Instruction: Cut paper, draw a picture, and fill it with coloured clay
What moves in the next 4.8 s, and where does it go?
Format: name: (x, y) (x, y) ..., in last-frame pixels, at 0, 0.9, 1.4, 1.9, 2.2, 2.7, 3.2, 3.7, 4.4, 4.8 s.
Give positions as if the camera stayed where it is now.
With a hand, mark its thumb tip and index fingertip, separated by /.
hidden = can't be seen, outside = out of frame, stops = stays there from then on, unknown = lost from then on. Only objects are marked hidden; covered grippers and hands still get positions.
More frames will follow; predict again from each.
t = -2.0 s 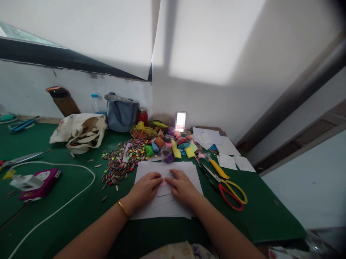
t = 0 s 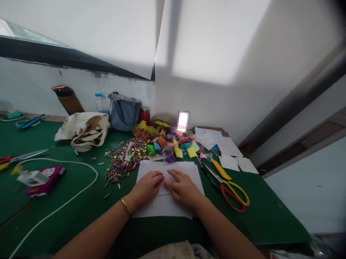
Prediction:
right hand: (172, 191)/(164, 185) (175, 188)/(167, 176) (173, 192)/(164, 185) (172, 193)/(161, 183) (173, 190)/(164, 181) (174, 187)/(167, 177) (183, 179)/(175, 170) (182, 181)/(173, 174) (177, 187)/(167, 177) (177, 187)/(167, 178)

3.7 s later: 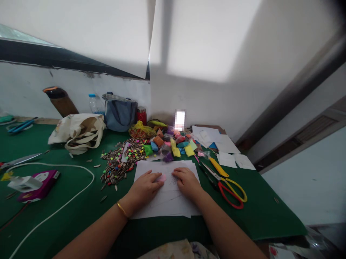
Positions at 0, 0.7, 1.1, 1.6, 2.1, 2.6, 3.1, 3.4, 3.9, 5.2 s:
left hand: (159, 185)/(166, 183) (158, 184)/(162, 182) (157, 185)/(161, 183) (157, 184)/(163, 179) (157, 184)/(165, 178) (158, 185)/(166, 182) (155, 181)/(162, 172) (157, 173)/(160, 165) (154, 169)/(156, 164) (164, 170)/(165, 169)
right hand: (180, 180)/(171, 174) (175, 186)/(164, 177) (175, 187)/(164, 178) (174, 185)/(165, 176) (170, 185)/(164, 175) (171, 187)/(165, 173) (172, 181)/(168, 176) (172, 151)/(172, 152) (167, 138)/(167, 139) (167, 179)/(166, 166)

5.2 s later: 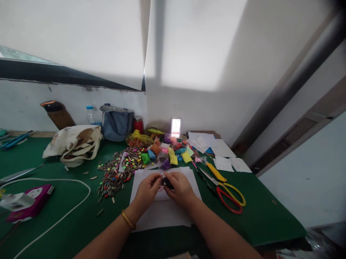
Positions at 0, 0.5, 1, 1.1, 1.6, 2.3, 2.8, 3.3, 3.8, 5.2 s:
bag of black clay: (168, 183) (165, 184) (166, 185) (167, 185) (162, 179) (162, 179) (163, 177) (166, 183) (166, 183) (165, 187)
left hand: (161, 179)/(163, 178) (160, 181)/(155, 177) (160, 184)/(160, 184) (160, 184)/(158, 186) (161, 184)/(157, 190) (162, 187)/(158, 193) (156, 185)/(156, 186) (157, 183)/(160, 182) (160, 185)/(163, 180) (160, 187)/(162, 185)
right hand: (166, 187)/(164, 174) (161, 190)/(161, 176) (165, 187)/(163, 178) (164, 188)/(163, 178) (158, 196)/(162, 185) (163, 190)/(163, 192) (163, 190)/(164, 185) (161, 189)/(162, 178) (163, 188)/(163, 181) (165, 187)/(164, 188)

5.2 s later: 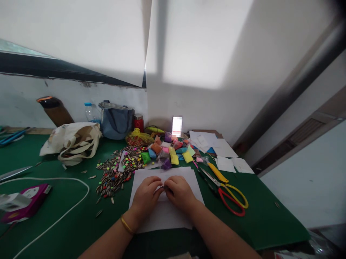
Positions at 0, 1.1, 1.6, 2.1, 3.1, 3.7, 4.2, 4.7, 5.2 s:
small white paper with drawing: (163, 196) (163, 196) (163, 196) (163, 196) (163, 196) (168, 194) stops
bag of black clay: (166, 188) (168, 187) (170, 186) (171, 186) (180, 176) (190, 171) stops
left hand: (161, 187)/(163, 186) (161, 185)/(163, 185) (159, 182)/(160, 184) (162, 183)/(160, 185) (157, 179)/(156, 187) (159, 179)/(157, 183) (156, 177)/(156, 182) (161, 184)/(162, 187) (160, 185)/(161, 188)
right hand: (166, 188)/(165, 189) (168, 187)/(166, 187) (169, 186)/(167, 185) (169, 187)/(167, 186) (180, 176)/(175, 170) (177, 185)/(170, 179) (176, 183)/(169, 178) (174, 184)/(169, 179) (173, 190)/(164, 186)

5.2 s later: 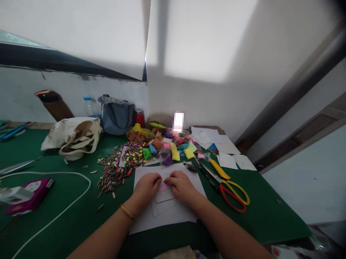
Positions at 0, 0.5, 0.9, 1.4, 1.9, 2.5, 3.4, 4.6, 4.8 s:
left hand: (160, 180)/(162, 183) (160, 183)/(164, 180) (164, 183)/(165, 183) (166, 184)/(167, 184) (159, 179)/(163, 176) (158, 180)/(162, 178) (159, 220)/(163, 180) (155, 212)/(159, 177) (154, 209)/(158, 176)
right hand: (174, 185)/(164, 182) (175, 183)/(166, 176) (175, 183)/(166, 176) (173, 182)/(166, 177) (175, 185)/(166, 182) (173, 186)/(164, 184) (182, 179)/(173, 168) (180, 180)/(172, 170) (180, 180)/(171, 171)

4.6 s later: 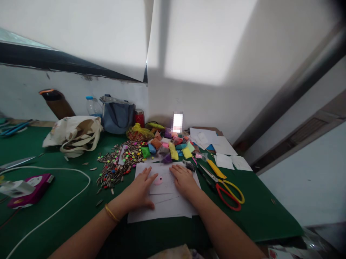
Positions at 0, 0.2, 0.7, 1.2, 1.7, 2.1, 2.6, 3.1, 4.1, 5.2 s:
bag of black clay: (189, 166) (189, 166) (187, 165) (179, 169) (177, 167) (182, 171) stops
left hand: (152, 209)/(157, 175) (151, 205)/(156, 175) (154, 204)/(158, 175) (164, 173)/(165, 170) (162, 172)/(164, 169) (154, 167)/(156, 167) (154, 168)/(156, 168) (154, 168)/(157, 169) (154, 168)/(156, 166) (156, 171)/(159, 165)
right hand: (177, 179)/(170, 169) (177, 179)/(169, 170) (188, 168)/(187, 158) (180, 170)/(176, 165) (177, 171)/(174, 166) (186, 164)/(185, 160) (183, 156)/(189, 153) (181, 157)/(183, 152) (165, 165)/(165, 159) (189, 150)/(193, 146)

